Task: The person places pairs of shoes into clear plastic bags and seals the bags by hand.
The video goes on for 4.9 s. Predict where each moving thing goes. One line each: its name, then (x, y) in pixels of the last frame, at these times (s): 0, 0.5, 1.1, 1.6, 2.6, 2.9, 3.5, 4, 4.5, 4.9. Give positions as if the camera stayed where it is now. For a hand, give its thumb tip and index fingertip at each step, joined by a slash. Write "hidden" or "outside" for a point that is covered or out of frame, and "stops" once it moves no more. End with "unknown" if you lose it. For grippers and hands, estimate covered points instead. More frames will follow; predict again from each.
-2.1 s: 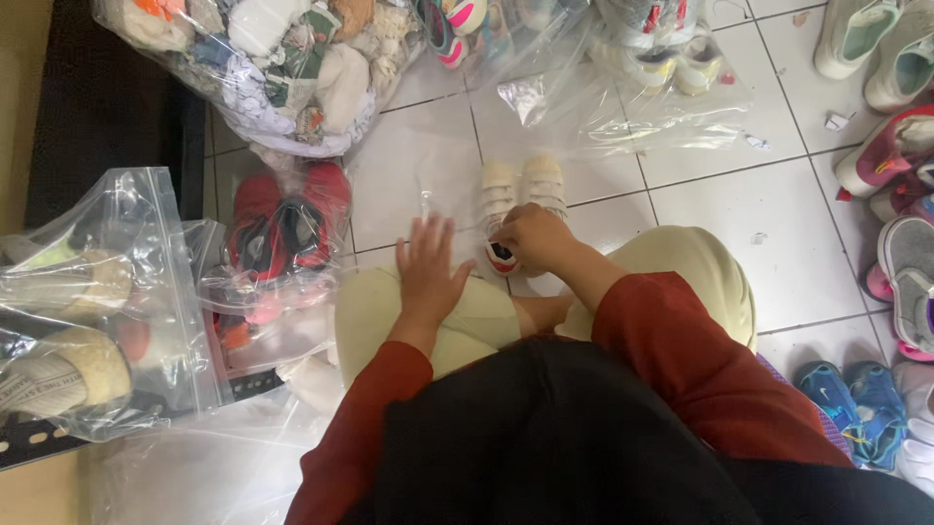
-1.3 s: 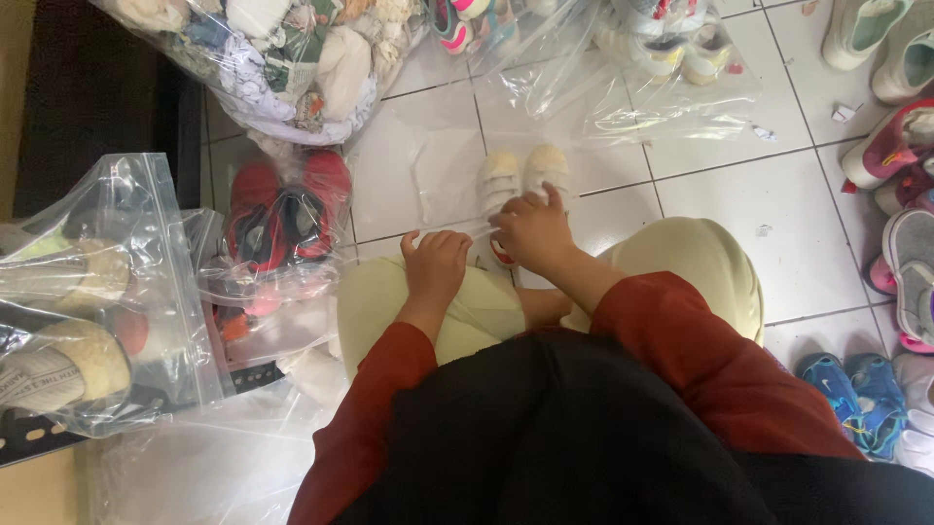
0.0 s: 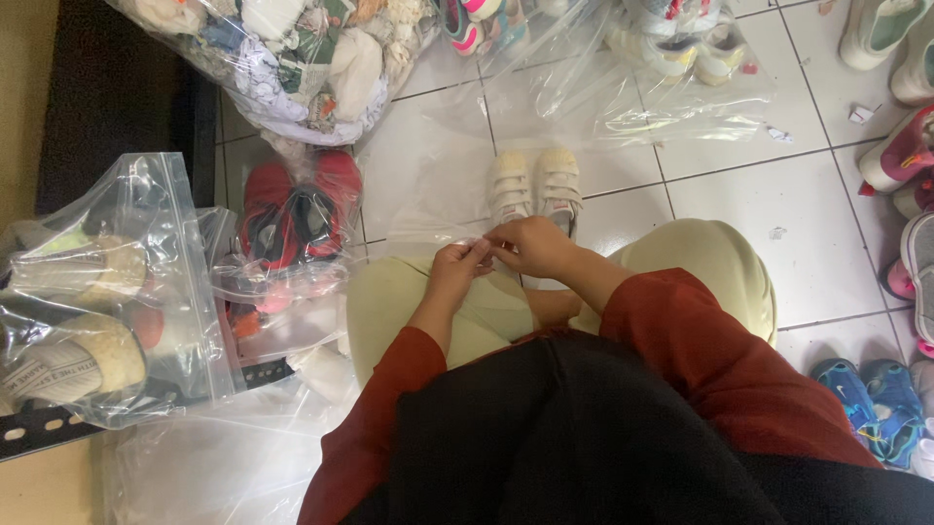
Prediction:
pair of white velcro sneakers with red heels: (534, 190) (534, 190) (534, 190) (534, 190) (534, 190) (538, 195) (539, 267) (502, 227) (512, 225) (486, 231)
clear zip plastic bag: (430, 175) (446, 187) (447, 179) (451, 167) (436, 162) (432, 163) (423, 165) (424, 152) (427, 157) (426, 161)
left hand: (486, 241)/(491, 245) (490, 253)/(492, 260) (475, 245)/(457, 235) (473, 232)/(459, 237) (445, 246)/(408, 193) (437, 244)/(412, 196) (437, 244)/(421, 195) (445, 239)/(423, 200) (432, 239)/(427, 200) (474, 235)/(457, 203)
right hand: (492, 249)/(489, 242) (523, 194)/(525, 198) (529, 209)/(517, 201) (520, 212)/(514, 220) (514, 271)/(516, 245) (514, 255)/(538, 242) (587, 325)/(588, 286) (546, 290)/(550, 258) (544, 283)/(551, 252) (521, 287)/(521, 258)

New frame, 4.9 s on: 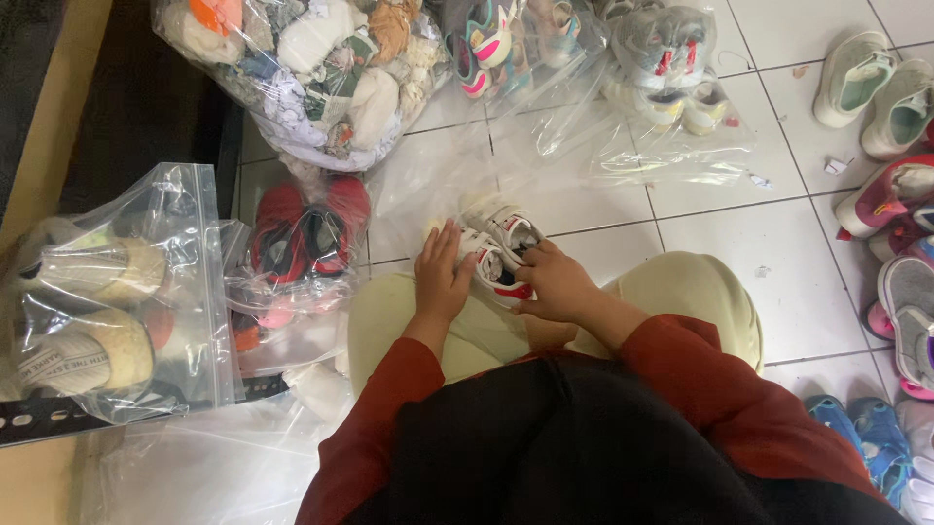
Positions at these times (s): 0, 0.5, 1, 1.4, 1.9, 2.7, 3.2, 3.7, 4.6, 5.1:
pair of white velcro sneakers with red heels: (489, 251) (488, 241) (495, 245) (479, 216) (508, 204) (501, 197) (537, 192) (538, 189) stops
clear zip plastic bag: (435, 187) (440, 184) (444, 174) (457, 185) (485, 166) (520, 215) (549, 216) stops
left hand: (476, 257)/(461, 227) (472, 246)/(467, 234) (486, 206)/(483, 205) (533, 241)/(530, 244) (487, 253)/(487, 230) (583, 313)/(573, 314) (527, 304)/(535, 291) (518, 305)/(536, 291) (507, 303)/(515, 256) (507, 302)/(512, 255)
right hand: (519, 309)/(520, 282) (512, 307)/(513, 282) (509, 310)/(508, 285) (509, 293)/(520, 279) (514, 276)/(531, 254) (514, 270)/(524, 255) (515, 250)/(538, 239) (523, 236)/(536, 223) (510, 243)/(519, 227) (528, 312)/(531, 301)

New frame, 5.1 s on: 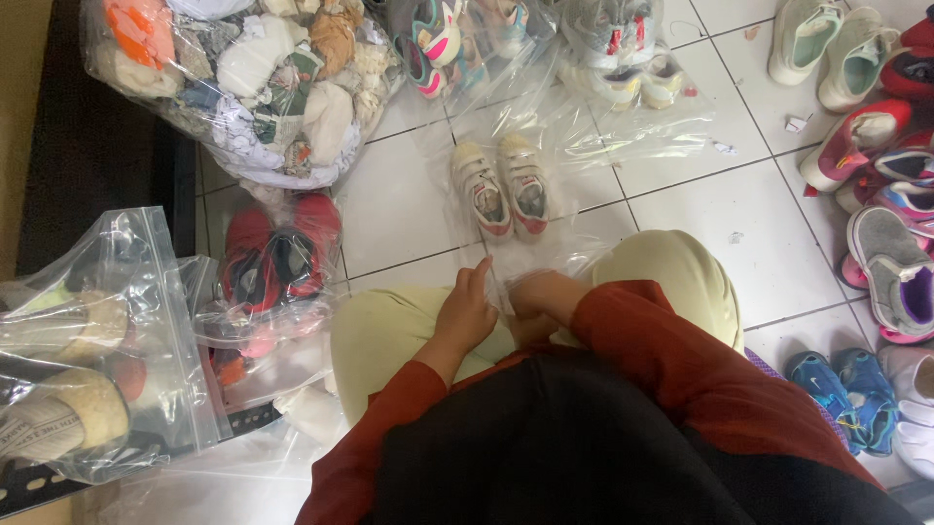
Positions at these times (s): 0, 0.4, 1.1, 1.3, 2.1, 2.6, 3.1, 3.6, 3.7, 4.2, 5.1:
clear zip plastic bag: (515, 211) (517, 208) (488, 207) stops
left hand: (487, 306)/(487, 258) (509, 297)/(464, 241) (416, 269)/(405, 242) (436, 274)/(415, 245) (485, 283)/(492, 279) (490, 284)/(490, 278) (487, 278)/(487, 278) (503, 277)/(501, 276) stops
right hand: (512, 311)/(514, 299) (562, 224)/(565, 208) (561, 236)/(550, 232) (555, 244)/(549, 232) (559, 266)/(553, 264) (557, 268)/(553, 264) (545, 271)/(543, 265) (537, 267)/(540, 264) (538, 268)/(540, 265) (532, 272)/(535, 265) (526, 271)/(526, 265)

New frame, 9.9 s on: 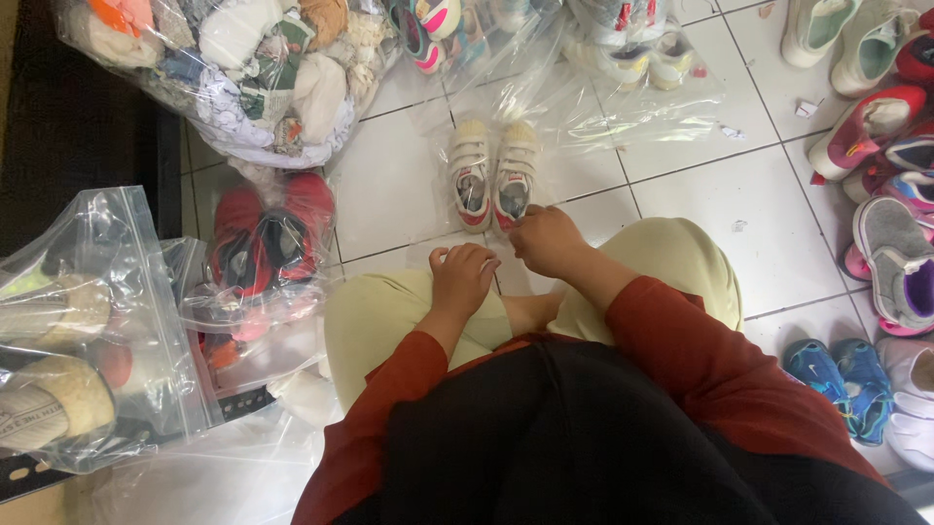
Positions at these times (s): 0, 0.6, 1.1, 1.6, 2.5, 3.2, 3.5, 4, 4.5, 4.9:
left hand: (493, 261)/(491, 257) (491, 261)/(491, 257) (492, 261)/(493, 260) (492, 263)/(492, 260) (487, 262)/(488, 258) (472, 263)/(473, 262) (461, 266)/(461, 263) (451, 264)/(448, 262) (453, 263)/(449, 261) (477, 268)/(478, 268)
right hand: (518, 252)/(522, 246) (520, 250)/(523, 246) (522, 254)/(525, 248) (523, 251)/(525, 246) (515, 253)/(518, 248) (505, 260)/(507, 252) (502, 253)/(506, 250) (507, 250)/(506, 244) (508, 255)/(508, 246) (501, 263)/(504, 256)

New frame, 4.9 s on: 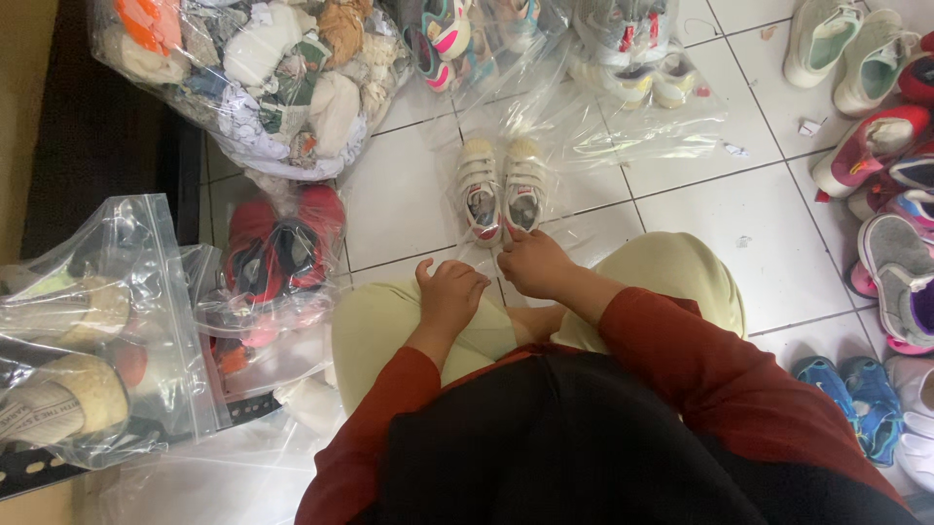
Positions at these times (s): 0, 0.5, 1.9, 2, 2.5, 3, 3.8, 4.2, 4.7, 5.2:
pair of white velcro sneakers with red heels: (502, 190) (502, 190) (502, 190) (502, 190) (502, 190) (502, 190) (502, 193) (539, 176) (691, 169) (749, 98)
clear zip plastic bag: (498, 209) (497, 210) (495, 211) (494, 210) (495, 210) (495, 209) (511, 219) (536, 195) (824, 142) (798, 77)
left hand: (483, 280)/(484, 279) (484, 277)/(487, 279) (443, 277)/(439, 278) (442, 277)/(436, 278) (452, 276)/(445, 275) (456, 268)/(453, 266) (510, 302)/(502, 294) (515, 310)/(502, 304) (515, 311)/(503, 311) (521, 312)/(508, 303)
right hand: (507, 275)/(510, 269) (500, 279)/(502, 271) (564, 243)/(561, 235) (570, 242)/(564, 233) (563, 239)/(558, 223) (527, 241)/(547, 243) (541, 220)/(533, 221) (574, 175)/(562, 165) (933, 132)/(868, 107) (851, 22)/(847, 21)

